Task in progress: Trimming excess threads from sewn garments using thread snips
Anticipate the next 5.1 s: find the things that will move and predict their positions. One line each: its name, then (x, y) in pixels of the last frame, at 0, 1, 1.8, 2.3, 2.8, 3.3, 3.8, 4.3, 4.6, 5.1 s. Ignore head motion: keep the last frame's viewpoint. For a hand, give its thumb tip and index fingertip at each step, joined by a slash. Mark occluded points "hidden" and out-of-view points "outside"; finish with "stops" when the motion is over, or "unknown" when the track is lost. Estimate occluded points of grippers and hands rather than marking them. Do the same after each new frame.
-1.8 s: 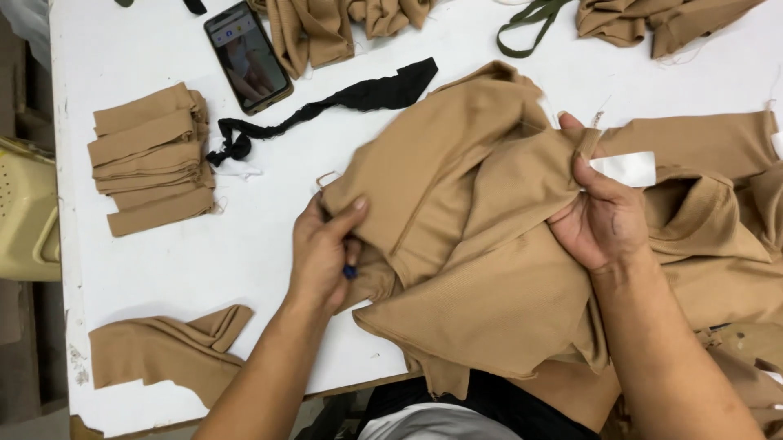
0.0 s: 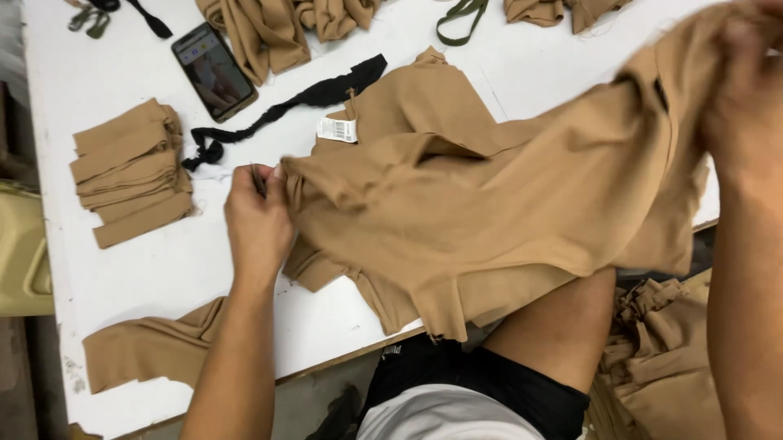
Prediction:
tan ribbed shirt with black neck label: (538, 202) (499, 96) (497, 157) (505, 151) (494, 167) (571, 166) (490, 165) (477, 162) (471, 161) (468, 155)
blue-handled thread snips: (258, 182) (181, 185) (371, 209) (177, 332) (158, 275) (401, 185) (388, 200) (397, 186) (399, 183) (326, 152)
small folded tan fabric strip: (153, 351) (153, 351) (153, 351) (145, 345) (177, 311) (174, 303) stops
left hand: (276, 170)/(276, 183) (196, 155)/(206, 133) (394, 212)/(377, 193) (194, 318)/(149, 320) (179, 254)/(173, 247) (460, 181)/(470, 178) (412, 203)/(390, 192) (412, 184)/(403, 179) (407, 183)/(399, 174) (337, 149)/(332, 128)
right hand: (752, 25)/(746, 5) outside (616, 170)/(608, 135) (604, 159)/(582, 141) (586, 132)/(566, 107) (703, 174)/(677, 110) (549, 220)/(558, 219) (517, 184)/(512, 163) (510, 165)/(495, 144) (470, 168)/(474, 166)

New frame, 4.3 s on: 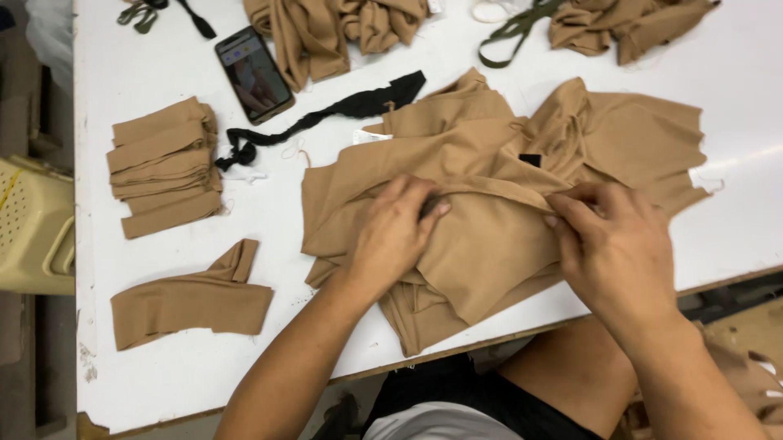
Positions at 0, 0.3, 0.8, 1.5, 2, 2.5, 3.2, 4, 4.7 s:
blue-handled thread snips: (428, 205) (430, 203) (366, 167) (501, 221) (496, 223) (497, 224) (499, 220) stops
left hand: (444, 205)/(435, 198) (439, 203)/(431, 193) (379, 167)/(373, 144) (511, 228)/(500, 182) (516, 227)/(494, 185) (517, 230)/(495, 187) (519, 227)/(497, 185) (521, 226)/(497, 183) (521, 224)/(502, 181)
right hand: (554, 216)/(551, 193) (550, 197)/(537, 174) (507, 194)/(510, 193) (519, 202)/(510, 193) (531, 205)/(511, 197) (534, 206)/(510, 199) (531, 207)/(512, 201) (524, 216)/(509, 211) (517, 227)/(507, 203)

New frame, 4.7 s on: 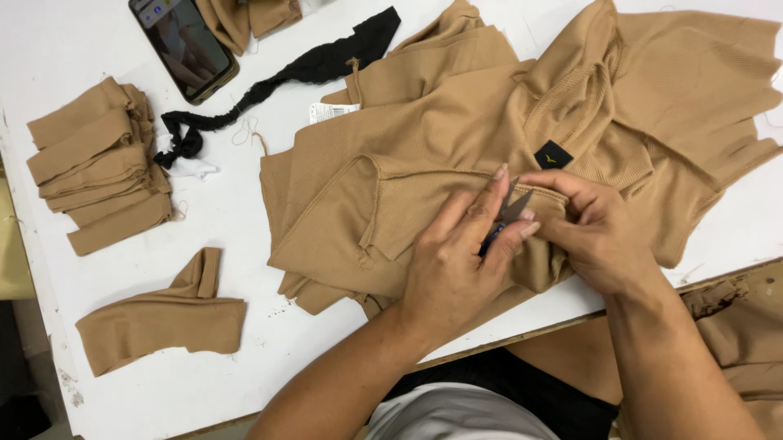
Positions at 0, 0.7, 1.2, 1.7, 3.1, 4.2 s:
tan ribbed shirt with black neck label: (520, 153) (508, 151) (510, 154) (506, 162) (511, 165) (526, 277)
blue-handled thread snips: (504, 216) (436, 231) (405, 216) (328, 194) (406, 202) outside
left hand: (527, 222)/(501, 166) (463, 232)/(435, 183) (427, 212)/(416, 170) (369, 210)/(357, 172) (436, 197)/(440, 215) (128, 430)/(185, 389)
right hand: (523, 211)/(510, 180) (472, 213)/(477, 204) (468, 198)/(471, 199) (493, 187)/(489, 193) (456, 236)/(450, 217) (653, 214)/(646, 185)

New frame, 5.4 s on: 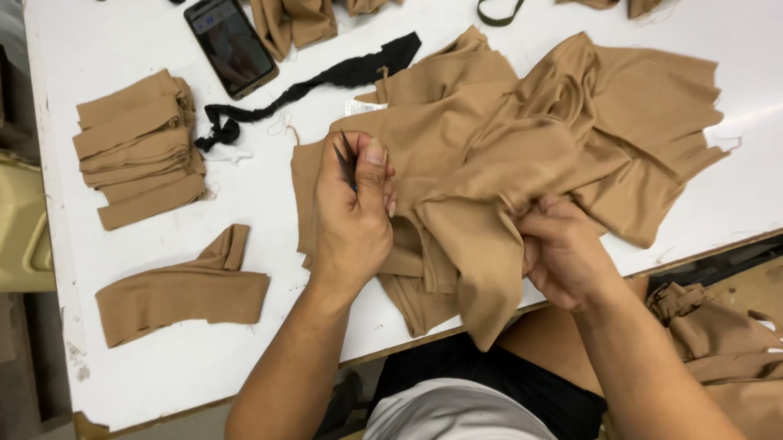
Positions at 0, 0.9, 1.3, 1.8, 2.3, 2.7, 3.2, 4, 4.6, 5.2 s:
blue-handled thread snips: (347, 165) (311, 188) (344, 193) (396, 209) (398, 225) (316, 243) (277, 215) (314, 215) (355, 310) (436, 165)
left hand: (371, 146)/(383, 157) (341, 172)/(340, 190) (378, 176)/(379, 188) (358, 217)/(378, 202) (447, 217)/(389, 248) (364, 212)/(320, 257) (332, 191)/(298, 230) (369, 176)/(382, 189) (329, 276)/(369, 250) (471, 168)/(470, 140)
right hand: (517, 208)/(515, 226) (583, 207)/(581, 191) (485, 223)/(498, 204) (551, 215)/(558, 214) (532, 221)/(551, 217) (597, 208)/(602, 204) (560, 180)/(552, 164) (537, 205)/(538, 219) (669, 152)/(648, 181) (500, 166)/(511, 118)

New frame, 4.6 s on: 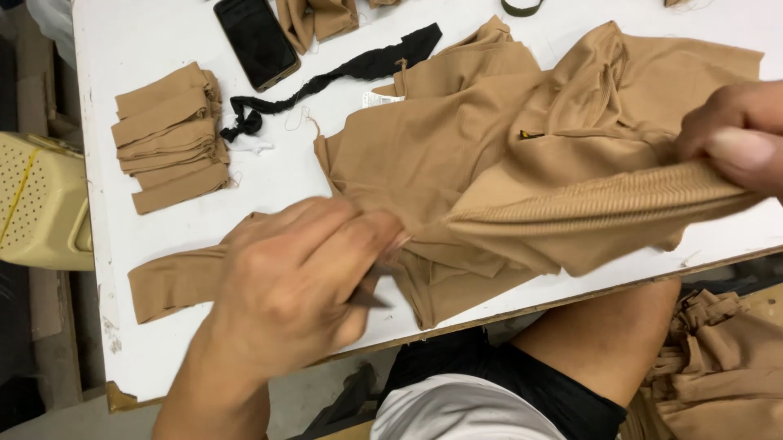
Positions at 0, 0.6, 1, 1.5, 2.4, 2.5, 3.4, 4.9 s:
blue-handled thread snips: (367, 295) (453, 156) (439, 157) (445, 176) (436, 188) (442, 196) (300, 214) (331, 144)
left hand: (344, 260)/(383, 236) (488, 159)/(489, 131) (489, 140)/(480, 144) (481, 149)/(483, 145) (483, 177)/(495, 159) (488, 182)/(501, 164) (352, 173)/(357, 168) (344, 106)/(355, 139)
right hand: (699, 145)/(676, 176) (518, 156)/(530, 107) (538, 221)/(557, 214) (483, 219)/(490, 199) (598, 188)/(569, 166) (533, 183)/(525, 158) (707, 167)/(744, 194) (606, 169)/(603, 188)

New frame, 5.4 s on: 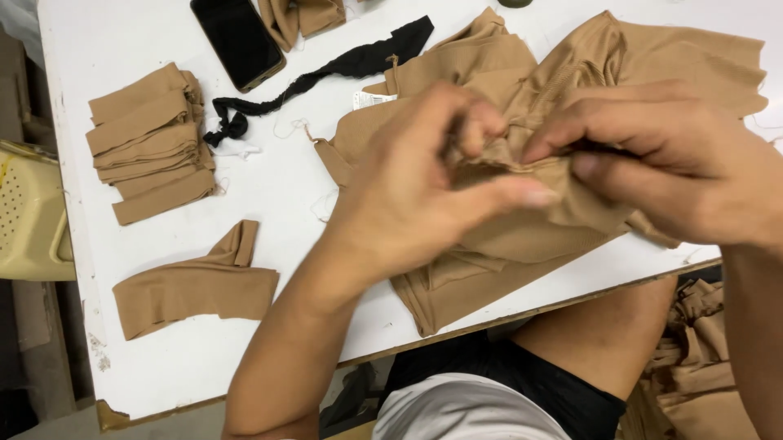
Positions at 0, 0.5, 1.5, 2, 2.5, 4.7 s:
tan ribbed shirt with black neck label: (538, 147) (542, 144) (552, 139) (535, 146) (562, 139) (625, 154)
blue-handled thread snips: (450, 149) (452, 129) (420, 119) (325, 89) (420, 116) (545, 228)
left hand: (533, 192)/(490, 137) (520, 121)/(481, 131) (489, 99)/(442, 137) (358, 50)/(339, 102) (494, 105)/(442, 137) (587, 268)/(550, 228)
right hand: (579, 155)/(536, 155) (587, 200)/(611, 220) (478, 219)/(488, 200) (592, 245)/(607, 268) (587, 172)/(585, 115) unknown

